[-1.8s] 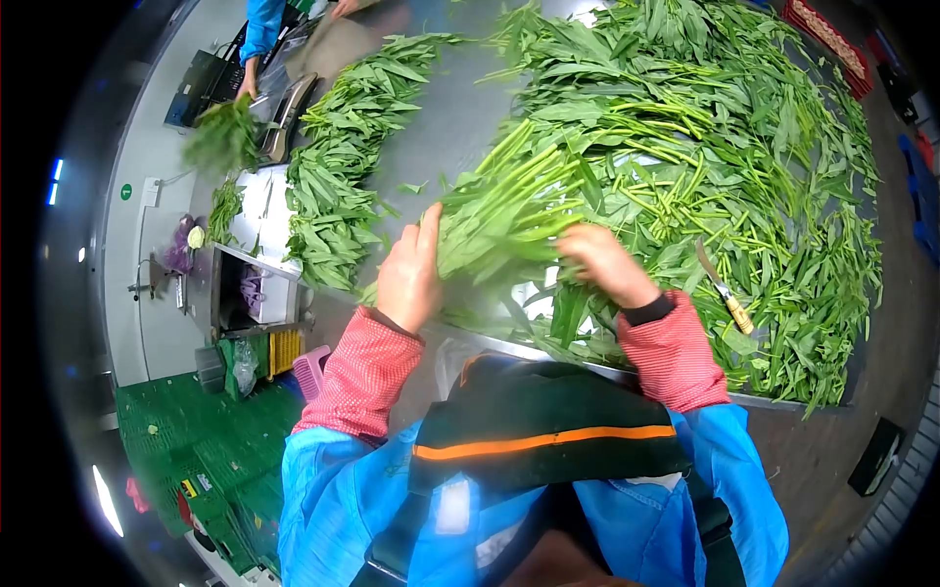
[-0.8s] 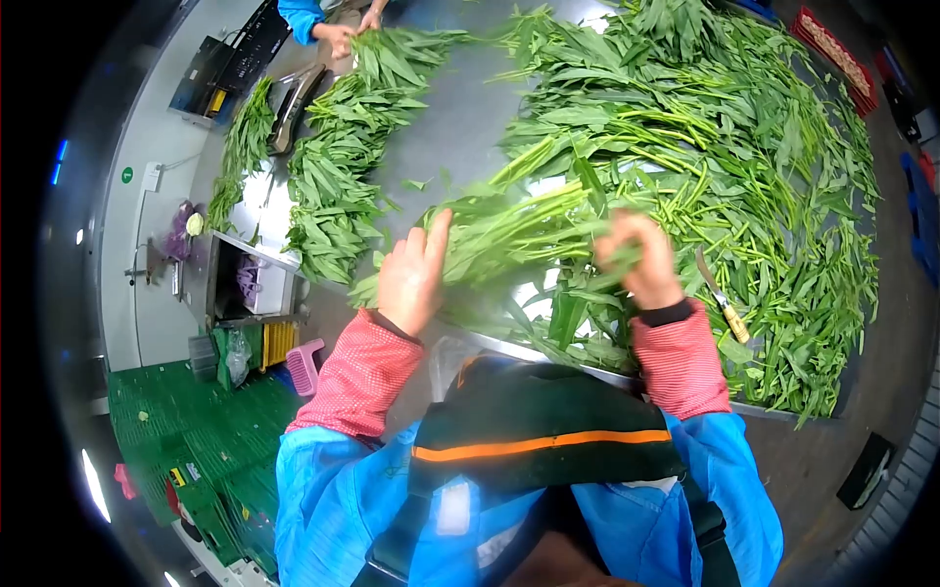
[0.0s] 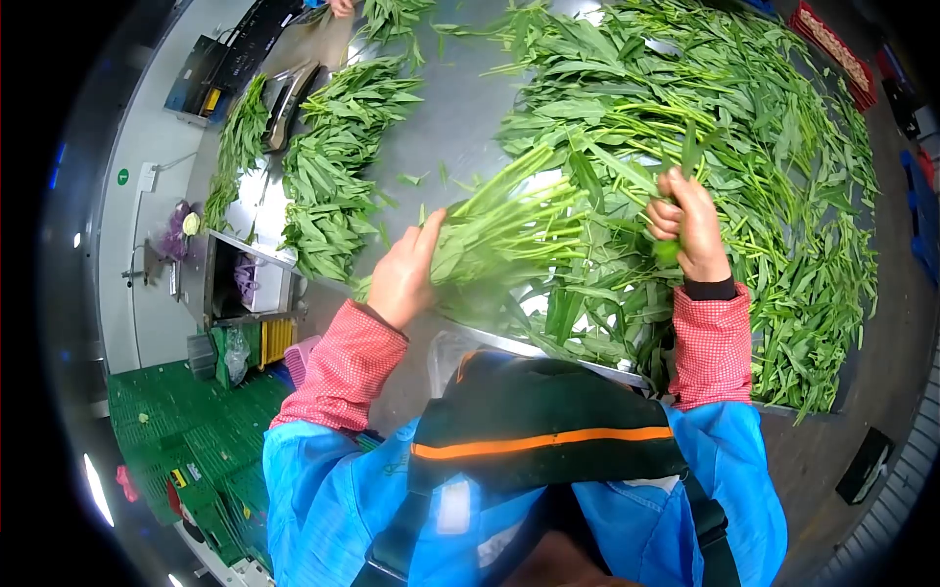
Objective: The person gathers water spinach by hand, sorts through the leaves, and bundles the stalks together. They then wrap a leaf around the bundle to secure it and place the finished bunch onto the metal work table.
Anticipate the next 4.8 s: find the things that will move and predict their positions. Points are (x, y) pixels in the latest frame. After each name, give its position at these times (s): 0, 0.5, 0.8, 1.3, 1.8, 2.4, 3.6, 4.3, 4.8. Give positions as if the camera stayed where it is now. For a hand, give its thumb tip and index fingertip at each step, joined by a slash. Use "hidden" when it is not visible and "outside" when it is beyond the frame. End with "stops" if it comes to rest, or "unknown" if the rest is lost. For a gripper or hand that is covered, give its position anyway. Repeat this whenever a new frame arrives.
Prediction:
large bunch of water spinach: (485, 238) (493, 234) (502, 245) (497, 250) (489, 242) (474, 243) (449, 261) (402, 265) (415, 272)
left hand: (417, 269)/(442, 211) (435, 270)/(447, 212) (455, 275)/(463, 218) (468, 276)/(463, 221) (468, 284)/(461, 226) (459, 282)/(455, 226) (452, 300)/(455, 262) (386, 280)/(426, 263) (396, 304)/(438, 271)
right hand: (672, 167)/(669, 192) (624, 163)/(627, 158) (580, 187)/(575, 175) (549, 218)/(553, 213) (560, 235)/(545, 210) (596, 206)/(595, 214) (682, 182)/(666, 192) (567, 306)/(562, 298) (520, 253)/(505, 264)

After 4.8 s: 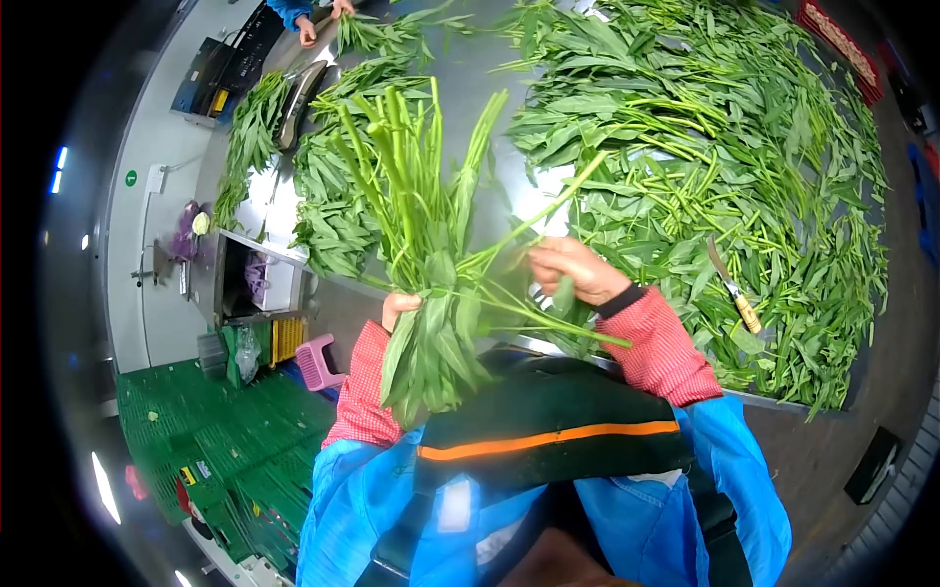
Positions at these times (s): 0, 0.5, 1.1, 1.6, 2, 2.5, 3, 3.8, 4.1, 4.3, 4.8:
large bunch of water spinach: (429, 267) (477, 272) (429, 258) (498, 249) (557, 265) (553, 246) (546, 256) (534, 171) (522, 188) (513, 173) (470, 217)
left hand: (410, 299)/(452, 266) (459, 318)/(477, 280) (409, 266)/(449, 253) (499, 293)/(509, 256) (537, 313)/(526, 238) (574, 255)/(536, 202) (560, 273)/(530, 227) (485, 282)/(493, 242) (466, 261)/(477, 223) (449, 273)/(449, 231) (425, 253)/(469, 265)
right hand: (535, 248)/(519, 260) (556, 172)/(566, 202) (607, 271)/(618, 225) (618, 198)/(549, 163) (624, 157)/(558, 168) (580, 158)/(538, 172) (561, 181)/(541, 173) (578, 79)/(572, 57) (541, 103)/(542, 75) (522, 102)/(518, 78) (450, 326)/(428, 292)

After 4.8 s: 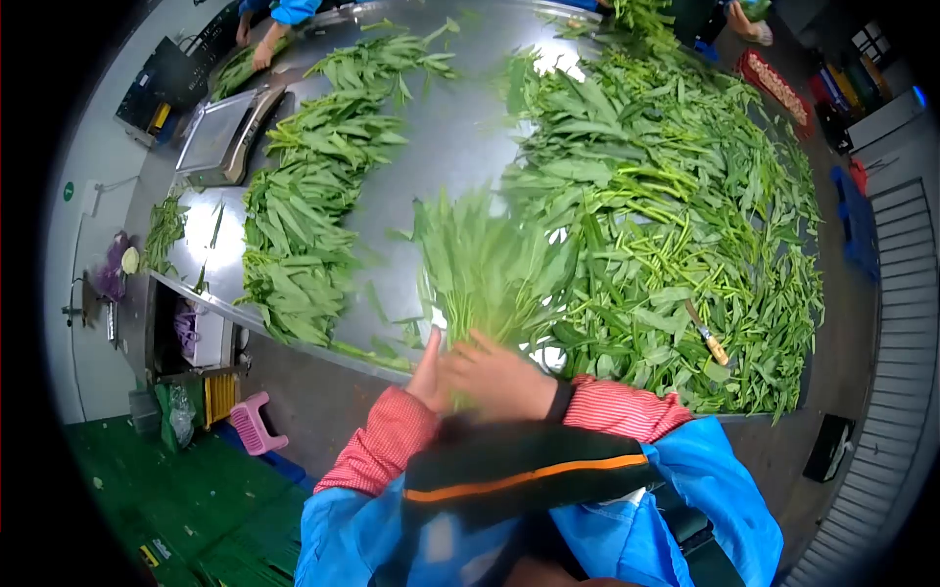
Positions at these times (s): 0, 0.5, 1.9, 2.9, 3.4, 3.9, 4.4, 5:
large bunch of water spinach: (485, 286) (497, 307) (437, 324) (398, 335) (391, 376) (341, 391) (329, 407) (419, 355)
left hand: (434, 325)/(477, 335) (506, 384)/(511, 355) (429, 374)/(460, 372) (451, 417)/(447, 400) (410, 395)/(395, 380) (396, 387)/(381, 373) (388, 392)/(376, 377) (342, 387)/(329, 374)
right hand: (474, 402)/(449, 370) (520, 357)/(507, 364) (475, 381)/(481, 364) (501, 354)/(500, 358) (518, 298)/(517, 310) (496, 316)/(504, 326) (457, 333)/(465, 339) (440, 282)/(418, 304)

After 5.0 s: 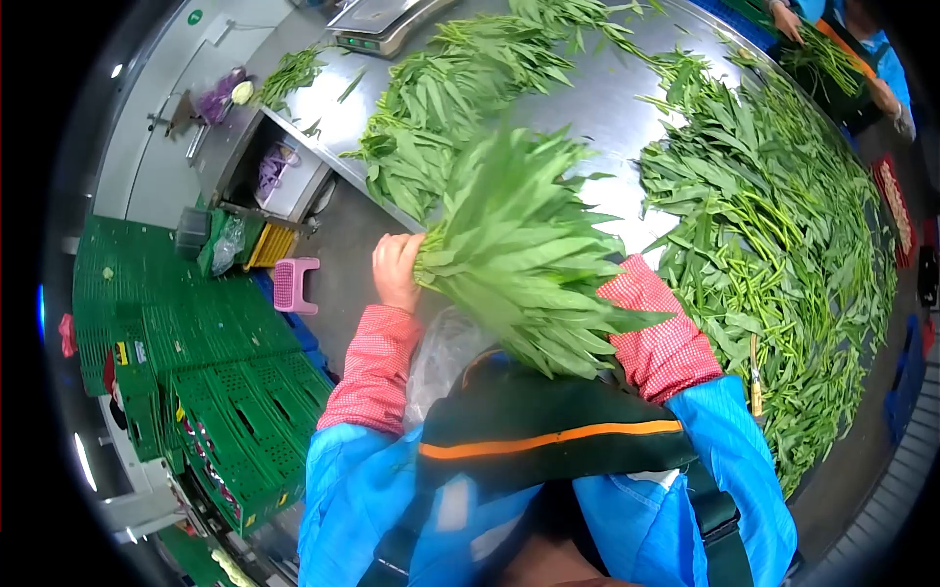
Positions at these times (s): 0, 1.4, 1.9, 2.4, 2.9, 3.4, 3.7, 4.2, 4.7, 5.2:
large bunch of water spinach: (514, 257) (504, 261) (499, 251) (513, 257) (467, 162) (494, 120) (495, 122) (511, 130) (519, 147) (527, 99)
left hand: (426, 254)/(422, 235) (423, 255)/(415, 235) (415, 254)/(407, 238) (427, 255)/(416, 238) (416, 198)/(419, 190) (439, 147)/(436, 127) (437, 148)/(440, 129) (442, 155)/(443, 131) (451, 154)/(451, 134) (520, 182)/(526, 180)
right hand: (566, 200)/(537, 211) (566, 204)/(539, 190) (565, 205)/(540, 204) (609, 167)/(593, 158) (632, 166)/(619, 170) (626, 137)/(607, 142) (630, 124)/(602, 134) (563, 149)/(569, 156) (677, 146)/(664, 176) (601, 181)/(570, 186)

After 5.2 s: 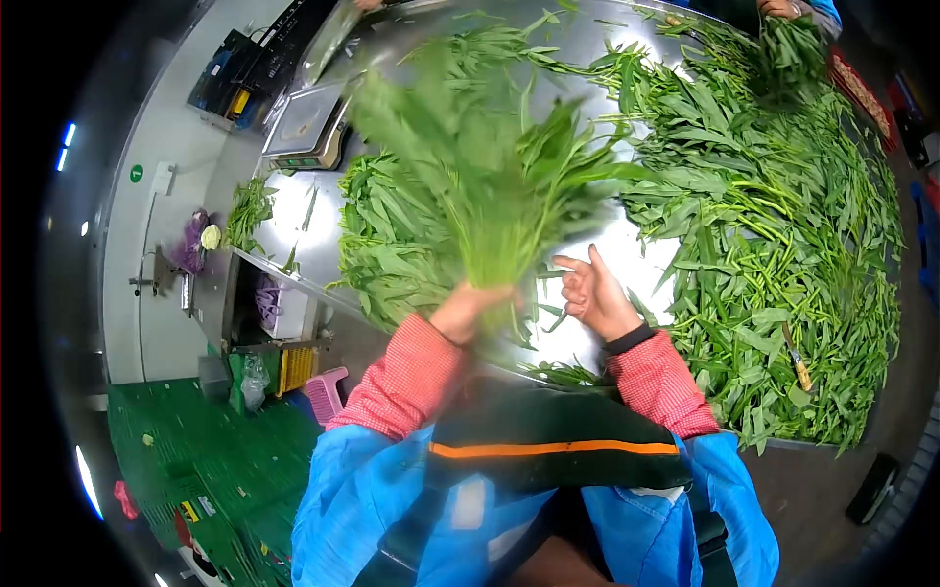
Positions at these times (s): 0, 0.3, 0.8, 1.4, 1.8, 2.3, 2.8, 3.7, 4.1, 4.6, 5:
large bunch of water spinach: (485, 191) (525, 249) (557, 224) outside (480, 71) (476, 64) stops
small bunch of water spinach: hidden hidden hidden hidden hidden hidden (710, 175) (723, 186) (724, 198) (697, 213) (701, 215)
left hand: (511, 288)/(516, 279) (526, 325)/(533, 309) (450, 178)/(477, 161) (399, 11)/outside (420, 87)/(427, 74) (419, 84)/(421, 48) (524, 274)/(536, 261) (746, 236)/(739, 243) (742, 209)/(745, 219) (734, 210)/(729, 228) (713, 230)/(724, 239)
right hand: (590, 247)/(561, 264) (586, 249)/(562, 261) (570, 257)/(555, 265) (548, 248)/(535, 256) (541, 236)/(528, 248) (523, 237)/(511, 246) (681, 236)/(697, 212) (773, 200)/(778, 183) (777, 234)/(781, 227) (754, 234)/(765, 218) (726, 277)/(742, 261)

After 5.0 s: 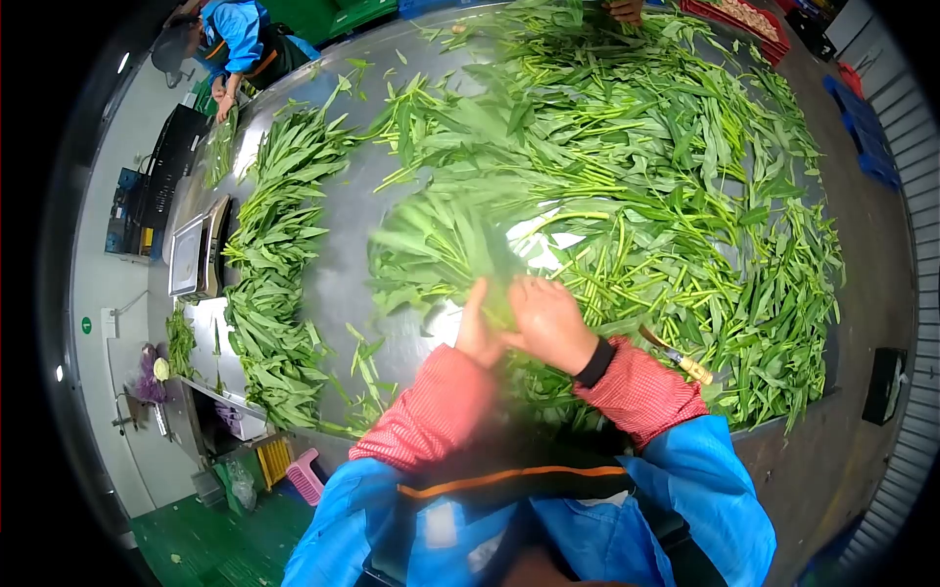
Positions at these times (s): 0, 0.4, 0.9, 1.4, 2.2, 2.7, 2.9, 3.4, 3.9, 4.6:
small bunch of water spinach: (463, 264) (449, 287) (432, 321) (439, 339) (431, 343) (450, 341) (450, 339) (458, 342) (475, 351) (464, 365)
leafy water spinach sprig: hidden hidden hidden hidden hidden (375, 334) (317, 317) hidden hidden hidden
thick water spinach stalk: hidden hidden hidden hidden hidden hidden hidden hidden (364, 360) (424, 329)
left hand: (478, 276)/(512, 272) (447, 294)/(483, 290) (425, 340)/(464, 325) (435, 386)/(460, 387) (443, 400)/(453, 389) (409, 397)/(412, 389) (359, 362)/(360, 355) (544, 461)/(559, 420) (428, 442)/(434, 429) (424, 341)/(417, 312)
right hand: (503, 325)/(521, 299) (553, 225)/(551, 217) (447, 388)/(472, 349) (472, 377)/(455, 384) (459, 388)/(453, 395) (460, 408)/(465, 386) (462, 404)/(464, 393) (481, 397)/(474, 380) (484, 393)/(484, 387) (471, 412)/(476, 395)

